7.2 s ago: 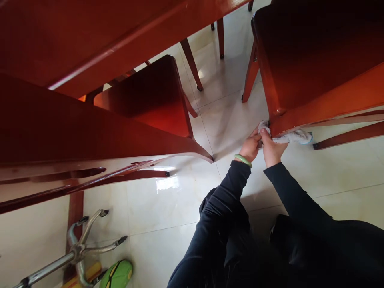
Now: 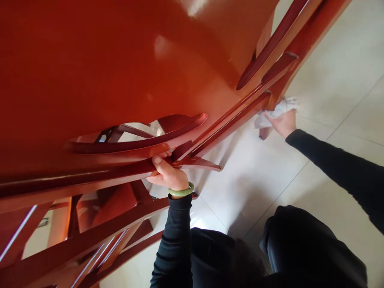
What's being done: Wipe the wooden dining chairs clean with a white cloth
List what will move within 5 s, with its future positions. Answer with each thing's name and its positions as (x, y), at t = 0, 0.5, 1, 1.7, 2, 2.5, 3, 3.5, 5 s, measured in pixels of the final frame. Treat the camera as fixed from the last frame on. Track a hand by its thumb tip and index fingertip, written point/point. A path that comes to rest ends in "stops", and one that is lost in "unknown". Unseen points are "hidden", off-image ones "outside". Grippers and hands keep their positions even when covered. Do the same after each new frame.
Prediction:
white cloth: (276, 112) (283, 105) (286, 98) (291, 85) (289, 88) (271, 121) (282, 105) (281, 105) hidden
left hand: (153, 155)/(162, 162) (160, 154)/(165, 161) (161, 154)/(166, 158) (164, 154)/(169, 157) (165, 154)/(169, 157) (161, 154)/(166, 160) (158, 155)/(165, 161) (165, 152)/(165, 156) (156, 154)/(164, 161)

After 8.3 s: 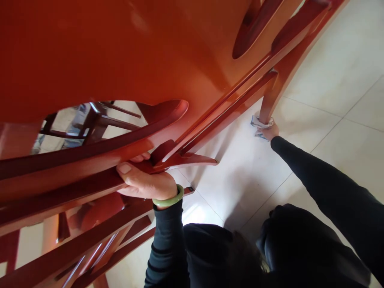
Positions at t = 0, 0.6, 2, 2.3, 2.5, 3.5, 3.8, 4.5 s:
white cloth: (262, 124) (263, 124) hidden outside hidden hidden hidden hidden

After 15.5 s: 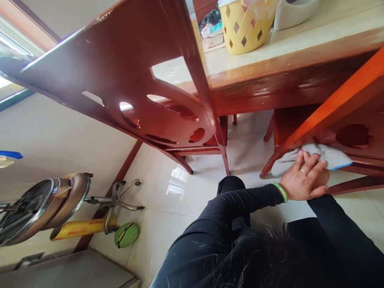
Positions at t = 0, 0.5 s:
left hand: (327, 183)/(324, 160) (307, 179)/(323, 170)
right hand: (329, 181)/(323, 155) (300, 181)/(311, 174)

